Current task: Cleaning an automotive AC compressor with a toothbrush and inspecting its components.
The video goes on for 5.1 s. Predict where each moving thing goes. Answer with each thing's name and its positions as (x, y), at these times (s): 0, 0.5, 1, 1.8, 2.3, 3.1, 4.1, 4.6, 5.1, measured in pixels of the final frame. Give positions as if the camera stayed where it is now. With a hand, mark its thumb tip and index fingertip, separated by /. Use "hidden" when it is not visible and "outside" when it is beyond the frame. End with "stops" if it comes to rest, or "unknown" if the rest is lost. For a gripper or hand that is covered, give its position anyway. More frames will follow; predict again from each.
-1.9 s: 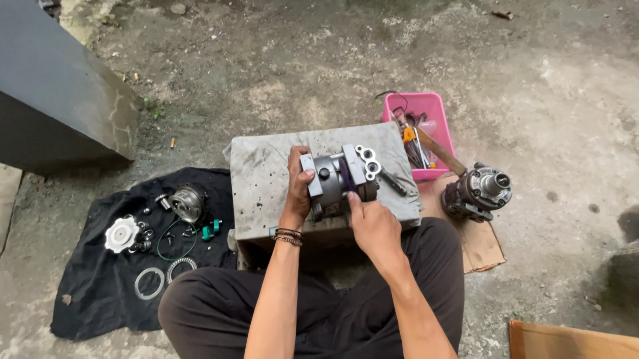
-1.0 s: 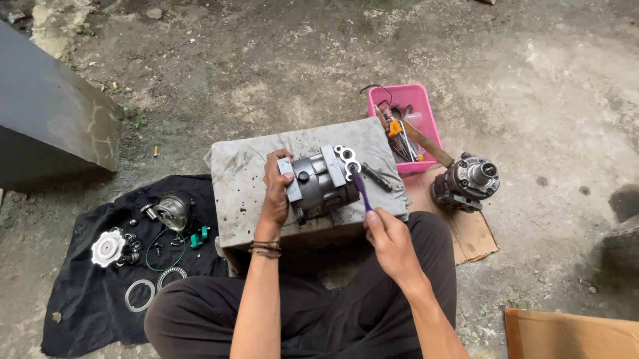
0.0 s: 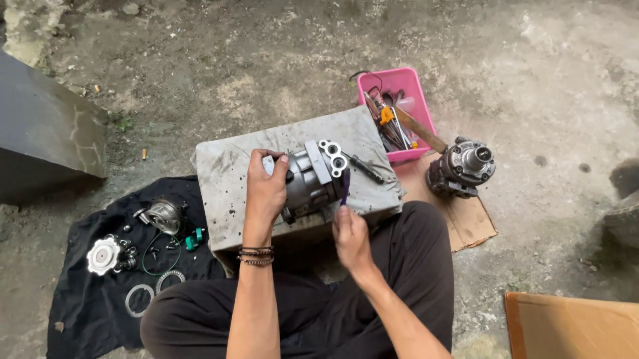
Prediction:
purple toothbrush: (343, 200) (350, 222) (344, 195) (332, 203) (333, 204) (329, 208) (332, 193) (322, 193) (328, 214)
right hand: (343, 209)/(336, 234) (354, 230)/(351, 259) (349, 204)/(358, 236) (336, 214)/(342, 230) (334, 212)/(339, 237) (335, 216)/(331, 229) (334, 199)/(335, 216) (325, 201)/(333, 228) (332, 220)/(338, 252)

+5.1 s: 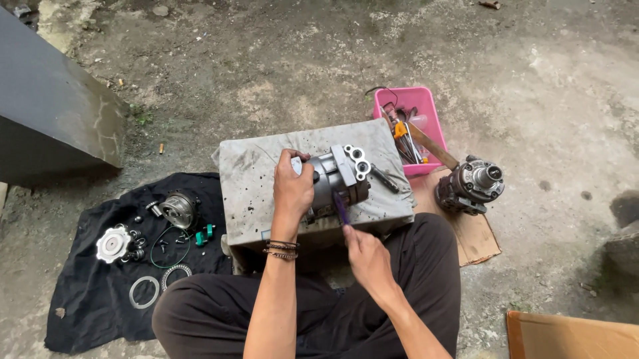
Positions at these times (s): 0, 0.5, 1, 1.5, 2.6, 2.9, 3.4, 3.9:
silver AC compressor housing: (327, 183) (327, 182) (327, 179) (327, 178) (321, 171) (318, 169) (333, 167) (334, 169)
purple toothbrush: (344, 220) (354, 231) (356, 215) (356, 218) (381, 193) (366, 214) (351, 220) (346, 230)
left hand: (308, 166)/(307, 159) (305, 165)/(305, 158) (308, 165)/(306, 158) (308, 164)/(306, 157) (347, 185)/(334, 183) (353, 180)/(340, 178) (342, 178)/(337, 172) (313, 168)/(306, 128)
right hand: (348, 226)/(351, 258) (360, 241)/(366, 269) (357, 221)/(362, 240) (356, 224)/(360, 234) (359, 204)/(369, 203) (369, 218)/(359, 234) (353, 225)/(345, 244) (352, 239)/(360, 259)

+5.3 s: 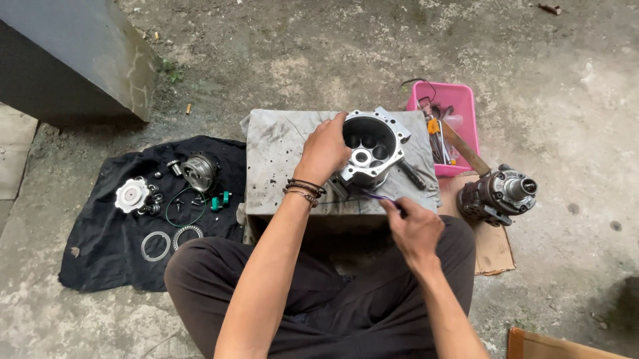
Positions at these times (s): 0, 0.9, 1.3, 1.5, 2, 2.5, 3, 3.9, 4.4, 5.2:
silver AC compressor housing: (366, 150) (367, 152) (367, 153) (367, 149) (369, 152) (376, 149) (351, 144) (325, 167) (333, 166) (333, 166)
purple toothbrush: (383, 199) (373, 204) (371, 202) (367, 199) (362, 199) (386, 233) (403, 256) (372, 161) (389, 154) (382, 172)
left hand: (340, 149)/(344, 116) (340, 151)/(343, 116) (341, 148)/(344, 117) (342, 148)/(342, 117) (342, 147)/(343, 117) (376, 175)/(379, 142) (353, 134)/(337, 143) (314, 111)/(302, 142) (325, 114)/(312, 141) (324, 113)/(309, 141)
right hand: (383, 201)/(394, 207) (361, 199)/(375, 219) (362, 198)/(375, 216) (373, 206)/(383, 231) (361, 200)/(377, 232) (395, 241)/(405, 270) (408, 264)/(404, 292) (379, 170)/(377, 166) (400, 164)/(398, 161) (390, 183)/(388, 180)

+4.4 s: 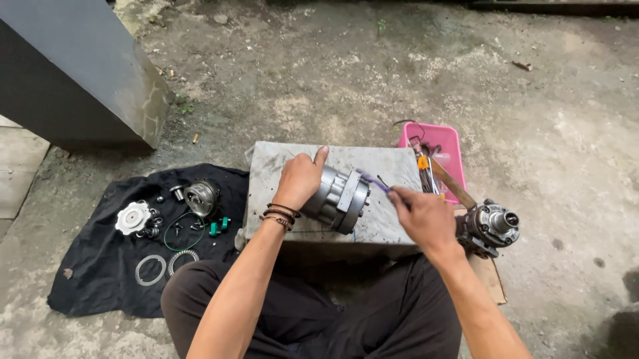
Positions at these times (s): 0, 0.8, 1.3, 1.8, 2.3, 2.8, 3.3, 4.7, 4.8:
purple toothbrush: (385, 188) (379, 205) (391, 187) (372, 188) (377, 199) (323, 182) (327, 176) (366, 225) (366, 223)
left hand: (327, 150)/(313, 175) (326, 149)/(311, 174) (323, 150)/(308, 176) (324, 150)/(307, 177) (295, 144)/(303, 169) (331, 195)/(320, 179) (330, 193)/(318, 180) (323, 194)/(315, 180) (322, 192)/(314, 179)
right hand: (395, 198)/(393, 195) (387, 215)/(385, 212) (400, 201)/(400, 193) (380, 201)/(378, 192) (387, 213)/(385, 205) (343, 194)/(331, 186) (349, 190)/(340, 179) (383, 239)/(377, 221) (380, 243)/(375, 225)

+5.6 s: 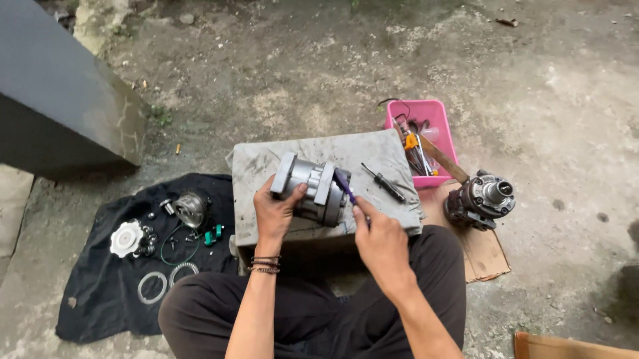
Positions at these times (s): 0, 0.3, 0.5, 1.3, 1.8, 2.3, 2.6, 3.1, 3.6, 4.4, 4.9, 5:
purple toothbrush: (352, 199) (348, 195) (341, 233) (346, 244) (383, 256) (388, 238) (352, 197) (356, 200) (361, 242) (368, 233) (363, 211) (361, 207)
left hand: (306, 186)/(297, 177) (311, 184)/(297, 185) (303, 188)/(295, 179) (303, 187)/(299, 187) (295, 176)/(293, 200) (294, 169)/(295, 188) (295, 170)/(292, 189) (296, 171)/(291, 191) (296, 173)/(289, 199) (297, 169)/(291, 188) stops
right hand: (358, 212)/(359, 202) (354, 206)/(349, 199) (347, 247)/(346, 238) (355, 257)/(356, 253) (387, 266)/(383, 264) (393, 250)/(387, 248) (359, 204)/(356, 206) (361, 211)/(361, 212) (367, 252)/(367, 250) (373, 239)/(368, 239) (368, 219)/(367, 222) (365, 217)/(364, 219)

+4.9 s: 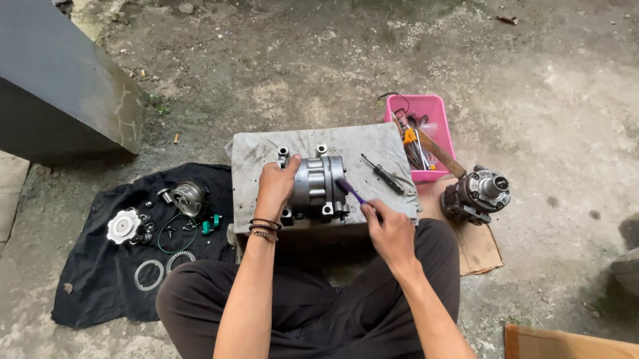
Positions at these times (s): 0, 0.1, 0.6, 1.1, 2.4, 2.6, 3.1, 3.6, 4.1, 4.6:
purple toothbrush: (360, 200) (359, 196) (361, 213) (357, 210) (340, 185) (339, 195) (334, 175) (378, 210) (362, 215) (354, 207)
left hand: (297, 158)/(289, 175) (297, 159)/(290, 176) (298, 160)/(289, 175) (298, 161)/(290, 178) (295, 162)/(301, 175) (297, 164)/(303, 178) (299, 163)/(306, 176) (310, 191)/(308, 181) (321, 202)/(313, 200) (319, 209)/(310, 208)
right hand: (365, 208)/(363, 211) (362, 205)/(361, 208) (366, 221)/(362, 224) (361, 219)/(356, 230) (343, 190)/(353, 202) (348, 201)/(356, 209) (341, 181)/(351, 190) (384, 222)/(390, 235) (370, 229)/(366, 235) (361, 217)/(365, 228)

